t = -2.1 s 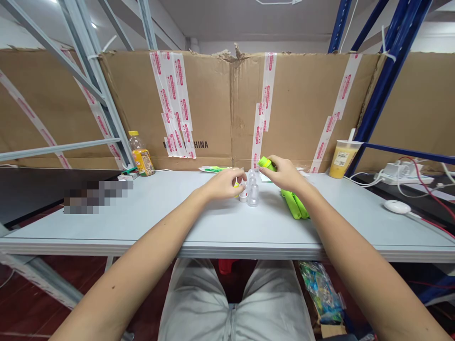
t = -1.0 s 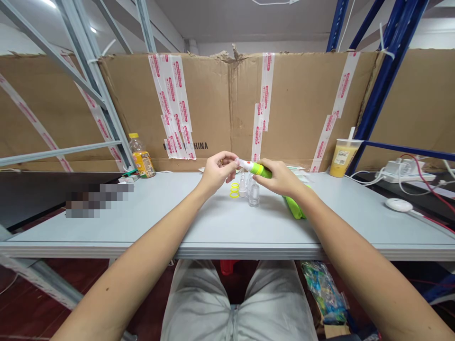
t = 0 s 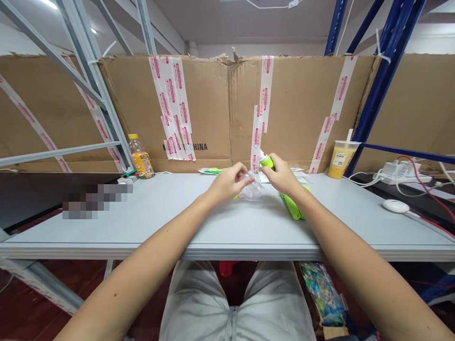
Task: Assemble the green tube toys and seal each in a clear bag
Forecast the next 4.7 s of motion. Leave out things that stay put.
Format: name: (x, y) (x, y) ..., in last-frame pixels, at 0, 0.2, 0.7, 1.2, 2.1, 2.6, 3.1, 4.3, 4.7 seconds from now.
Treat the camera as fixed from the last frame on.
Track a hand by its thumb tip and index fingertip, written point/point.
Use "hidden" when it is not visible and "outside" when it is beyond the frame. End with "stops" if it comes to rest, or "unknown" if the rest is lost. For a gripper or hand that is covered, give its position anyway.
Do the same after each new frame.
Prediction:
green tube toy handle: (269, 164) (269, 164) (260, 174) (261, 173) (260, 178) (259, 179) (260, 178) (248, 175) (260, 183)
small white insert: (261, 155) (261, 156) (247, 168) (247, 167) (246, 172) (247, 174) (248, 173) hidden hidden
clear plastic cap: (252, 189) (235, 161) (241, 167) (242, 166) (241, 170) (243, 173) (244, 172) (235, 170) (246, 176)
left hand: (254, 179)/(246, 177) (227, 151)/(221, 156) (243, 163)/(241, 164) (242, 167)/(242, 162) (246, 171)/(242, 172) (244, 166)/(234, 178) (244, 165)/(239, 172) (234, 156)/(226, 171) (242, 160)/(231, 174)
right hand: (262, 167)/(269, 168) (263, 168)/(268, 168) (253, 180)/(253, 170) (252, 179)/(256, 170) (252, 187)/(253, 178) (254, 188)/(252, 177) (254, 187)/(253, 177) (251, 181)/(252, 174) (258, 198)/(258, 195)

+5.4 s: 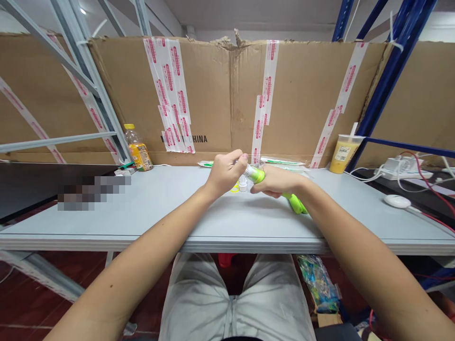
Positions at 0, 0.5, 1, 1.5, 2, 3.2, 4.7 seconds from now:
green tube toy handle: (259, 176) (253, 167) (257, 171) (253, 161) (240, 148) (242, 152) (252, 154)
clear plastic cap: (248, 170) (240, 162) (244, 166) (228, 155) (214, 149) (216, 152) (223, 150)
clear plastic bag: hidden hidden hidden hidden (276, 166) (278, 148) (287, 166)
left hand: (247, 155)/(235, 169) (234, 149)/(229, 163) (241, 151)/(231, 167) (228, 142)/(223, 155) (209, 136)/(210, 150) (210, 139)/(211, 153) (219, 139)/(221, 147)
right hand: (254, 193)/(264, 189) (255, 173)/(255, 166) (261, 181)/(261, 180) (257, 171)/(263, 173) (282, 159)/(280, 158) (286, 150)/(283, 148) (279, 165)/(274, 158)

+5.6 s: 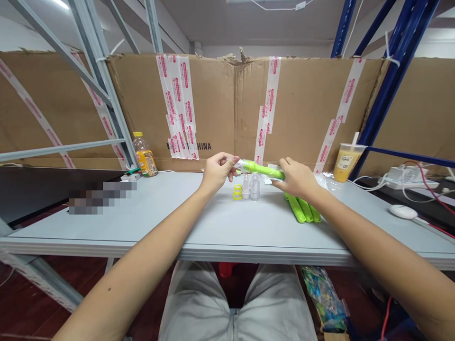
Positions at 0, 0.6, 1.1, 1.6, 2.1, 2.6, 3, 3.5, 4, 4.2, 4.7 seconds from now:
green tube toy handle: (266, 170) (269, 175) (272, 175) (272, 175) (272, 175) (274, 176) (270, 182) (263, 192) (256, 202) (255, 200) (263, 218)
clear plastic cap: (240, 164) (246, 168) (251, 170) (252, 171) (254, 172) (259, 173) (266, 174) (256, 169) (244, 163) (245, 167) (253, 180)
clear plastic bag: (313, 180) (314, 185) (315, 186) (314, 185) (314, 186) (314, 185) (313, 186) (306, 189) (256, 197) (255, 197) (261, 215)
left hand: (242, 156)/(237, 162) (251, 166)/(242, 161) (249, 172)/(247, 165) (251, 172)/(248, 168) (254, 174)/(251, 169) (254, 174)/(251, 171) (257, 177)/(262, 173) (258, 165)/(255, 162) (242, 150)/(240, 153) (247, 148)/(244, 151) (254, 163)/(253, 164)
right hand: (273, 180)/(280, 172) (272, 182)/(277, 174) (273, 181)/(279, 175) (272, 181)/(277, 175) (271, 182)/(275, 175) (271, 181)/(276, 174) (269, 179)/(273, 174) (253, 168)/(263, 165) (234, 167)/(244, 157) (246, 155)/(247, 160) (254, 169)/(260, 171)

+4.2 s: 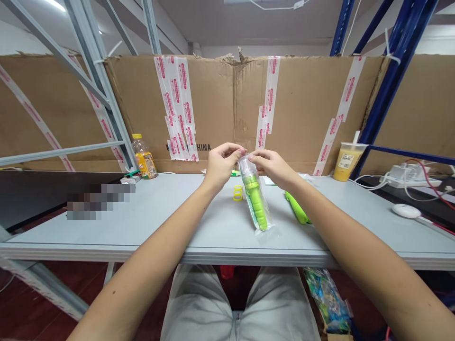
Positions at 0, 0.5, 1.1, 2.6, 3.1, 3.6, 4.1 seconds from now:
green tube toy handle: (256, 202) (264, 220) (252, 218) (259, 214) stops
clear plastic cap: (245, 168) (253, 181) (252, 177) (255, 177) stops
clear plastic bag: (256, 199) (263, 216) (252, 212) (259, 211) stops
left hand: (248, 149)/(245, 152) (254, 164)/(254, 165) (254, 166)/(249, 173) (254, 166)/(251, 167) (252, 166)/(252, 163) (251, 166)/(251, 162) (251, 169)/(254, 169)
right hand: (247, 156)/(247, 161) (255, 170)/(260, 172) (255, 169)/(261, 171) (260, 169)/(265, 165) (262, 170)/(268, 167) (262, 166)/(267, 167) (264, 171)/(271, 172)

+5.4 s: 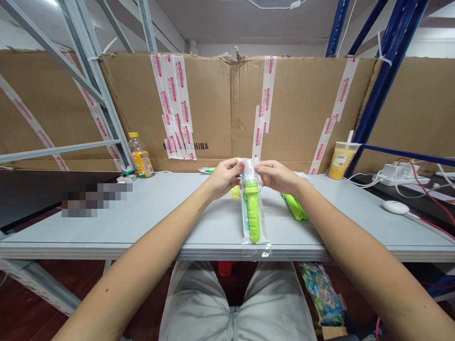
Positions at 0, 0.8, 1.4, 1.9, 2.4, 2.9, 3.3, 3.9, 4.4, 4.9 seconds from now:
green tube toy handle: (252, 211) (259, 216) (215, 159) (225, 172) (216, 175) stops
clear plastic cap: (250, 171) (250, 170) (192, 158) (204, 171) hidden hidden hidden hidden hidden hidden
clear plastic bag: (252, 207) (260, 214) (213, 159) (221, 172) (217, 174) stops
green tube toy handle: (294, 207) (294, 207) (294, 207) (294, 207) (294, 207) (294, 207) (291, 204) (284, 206) (284, 181) (280, 189)
yellow plastic ring: hidden hidden (235, 187) (235, 187) (235, 187) (235, 187) (236, 186) (234, 185) (236, 166) (252, 175)
left hand: (248, 163)/(247, 171) (247, 163)/(247, 171) (188, 157)/(188, 159) (203, 169)/(202, 168) (211, 173)/(204, 172) (234, 184)/(233, 185) (231, 196)/(229, 190) (229, 190)/(230, 184) (235, 163)/(235, 164) (252, 171)/(251, 173)
right hand: (254, 168)/(254, 172) (255, 166)/(255, 173) (257, 163)/(262, 167) (254, 169)/(259, 172) (255, 174)/(258, 176) (279, 184)/(286, 185) (274, 191)/(279, 187) (271, 201)/(274, 194) (265, 172)/(257, 164) (250, 179)/(256, 186)

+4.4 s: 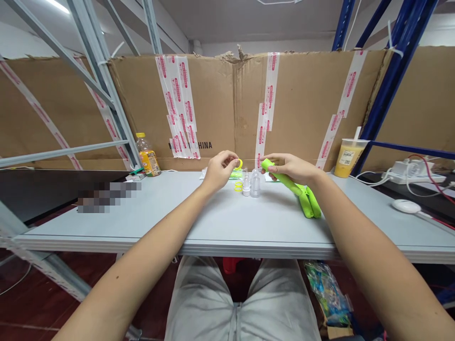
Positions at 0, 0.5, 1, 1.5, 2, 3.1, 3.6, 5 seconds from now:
green tube toy handle: (281, 176) (273, 183) (265, 177) (266, 175) (267, 173) (268, 181) (267, 178) (273, 178)
yellow plastic ring: (238, 164) (254, 172) (254, 172) (256, 174) (256, 173) (256, 178) (257, 175) (260, 162)
left hand: (238, 161)/(238, 162) (254, 169)/(253, 171) (254, 171)/(254, 174) (253, 181)/(249, 182) (257, 176)/(253, 179) (260, 174)/(257, 175) (260, 169)/(256, 174) (252, 171)/(249, 168)
right hand: (267, 170)/(260, 162) (252, 177)/(258, 183) (253, 179)/(266, 184) (256, 180)/(265, 181) (256, 177)/(266, 182) (255, 176)/(259, 187) (254, 177)/(257, 186) (259, 152)/(260, 165)

